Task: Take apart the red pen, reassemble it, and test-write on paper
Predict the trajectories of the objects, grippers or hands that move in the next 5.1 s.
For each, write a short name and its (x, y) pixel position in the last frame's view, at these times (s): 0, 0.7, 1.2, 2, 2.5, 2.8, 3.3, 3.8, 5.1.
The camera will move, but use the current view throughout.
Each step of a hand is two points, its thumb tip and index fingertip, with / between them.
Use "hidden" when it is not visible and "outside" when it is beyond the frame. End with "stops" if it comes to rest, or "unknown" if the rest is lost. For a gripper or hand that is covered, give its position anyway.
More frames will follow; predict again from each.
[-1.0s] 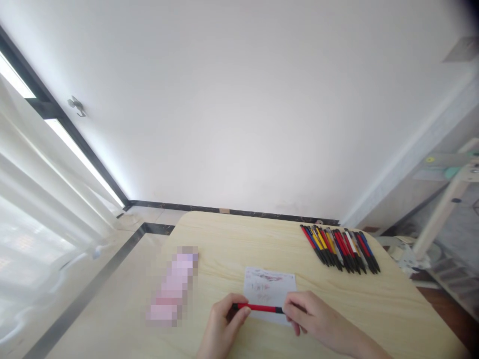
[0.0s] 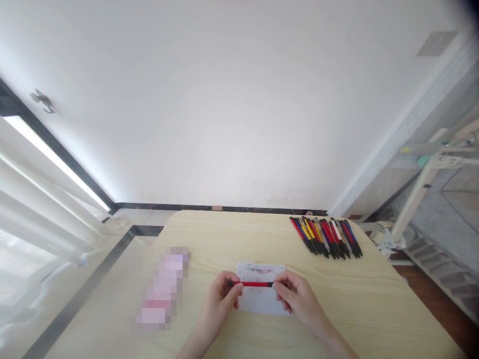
red pen barrel: (249, 284) (248, 253) (246, 252) (244, 251) (245, 255) (245, 260) (244, 263) (243, 265) (239, 268)
black pen grip section: (275, 285) (271, 255) (270, 250) (268, 254) (270, 260) (270, 262) (270, 265) (270, 269) (266, 269)
left hand: (241, 285)/(237, 285) (240, 249)/(242, 252) (241, 252)/(241, 250) (237, 248)/(239, 249) (237, 250)/(243, 251) (245, 256)/(249, 258) (244, 255)/(245, 274) (244, 257)/(244, 278) (249, 257)/(248, 287)
right hand: (272, 282)/(275, 290) (269, 259)/(269, 255) (276, 254)/(270, 241) (270, 258)/(264, 254) (274, 256)/(272, 273) (273, 255)/(275, 276) (272, 256)/(276, 279) (269, 263)/(272, 286) (265, 261)/(269, 288)

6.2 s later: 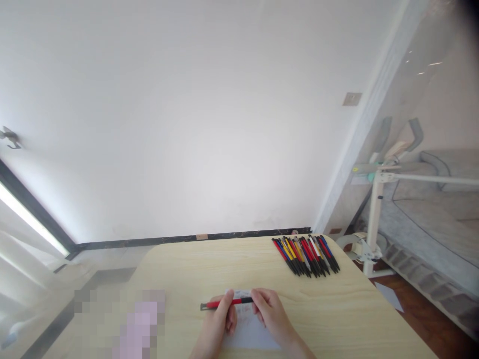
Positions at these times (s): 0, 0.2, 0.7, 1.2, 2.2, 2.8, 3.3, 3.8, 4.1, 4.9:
red pen barrel: (222, 304) (221, 302) (225, 299) (228, 295) (228, 292) (226, 292) stops
left hand: (232, 291)/(231, 324) (230, 289)/(234, 322) (229, 290)/(234, 300) (228, 290)/(234, 290) stops
right hand: (252, 288)/(257, 312) (253, 289)/(257, 312) (256, 286)/(260, 312) (258, 283)/(263, 308) (258, 284)/(262, 307) (255, 288)/(258, 308) (254, 288)/(253, 303) (253, 291)/(251, 296) stops

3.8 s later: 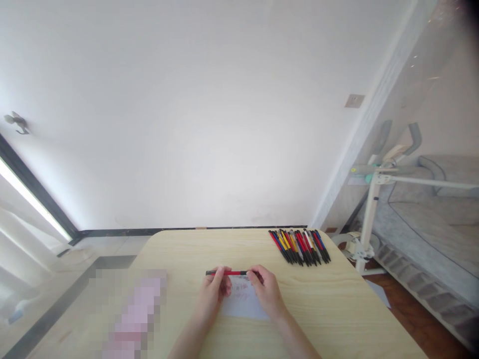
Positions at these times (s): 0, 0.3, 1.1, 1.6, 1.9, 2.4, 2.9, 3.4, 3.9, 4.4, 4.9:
right hand: (249, 272)/(247, 276) (249, 272)/(247, 274) (248, 275)/(246, 274) (248, 275)/(248, 266) (253, 269)/(252, 283) (250, 271)/(251, 284) (251, 271)/(250, 284) (250, 272)/(249, 281) (248, 273)/(247, 277) stops

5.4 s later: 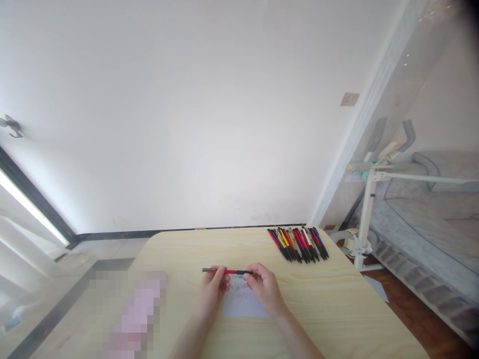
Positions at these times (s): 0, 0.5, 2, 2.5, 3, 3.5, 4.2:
right hand: (245, 275)/(245, 273) (249, 271)/(248, 268) (248, 272)/(247, 284) (246, 274)/(245, 279) stops

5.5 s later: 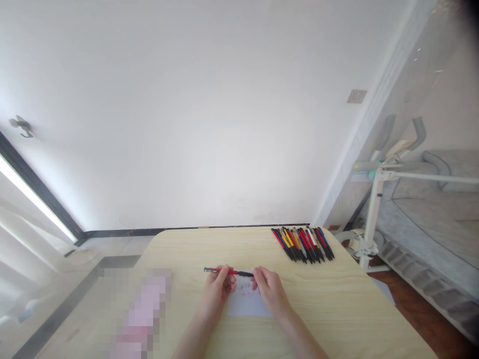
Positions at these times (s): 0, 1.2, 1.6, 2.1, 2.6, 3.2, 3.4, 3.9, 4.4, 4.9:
left hand: (229, 267)/(233, 271) (231, 270)/(233, 267) (233, 269)/(234, 269) (233, 269)/(233, 276) (234, 270)/(237, 271) (236, 271)/(237, 270) (238, 274)/(237, 272) (238, 274)/(236, 274) stops
right hand: (255, 268)/(254, 286) (252, 273)/(251, 275) (252, 276)/(248, 269) (250, 281)/(246, 279) (249, 281)/(245, 278) (249, 281)/(246, 278) (247, 281)/(245, 278) (248, 278)/(247, 277) (250, 275)/(249, 276) (253, 272)/(252, 274)

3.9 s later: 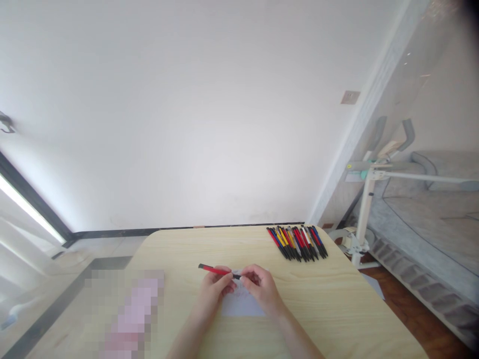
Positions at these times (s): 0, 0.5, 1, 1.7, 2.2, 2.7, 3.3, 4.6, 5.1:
red pen barrel: (216, 270) (214, 269) (213, 269) (212, 269) (213, 269) (212, 268) (210, 269) (207, 268) (199, 265)
black pen grip section: (241, 277) (239, 274) (242, 274) (243, 273) (244, 272) (244, 272) (245, 271) (249, 268) (252, 261)
left hand: (232, 274)/(231, 274) (230, 271)/(229, 270) (229, 271)/(228, 269) (228, 270)/(226, 269) (228, 270)/(227, 269) (228, 270)/(225, 268) (227, 269)/(224, 267) (219, 267)/(218, 264) (208, 263)/(206, 262)
right hand: (242, 278)/(242, 277) (244, 275)/(243, 275) (247, 272)/(246, 274) (247, 272)/(248, 272) (248, 270)/(250, 272) (247, 272)/(248, 272) (249, 270)/(250, 271) (254, 265)/(254, 267) (254, 266)/(257, 268)

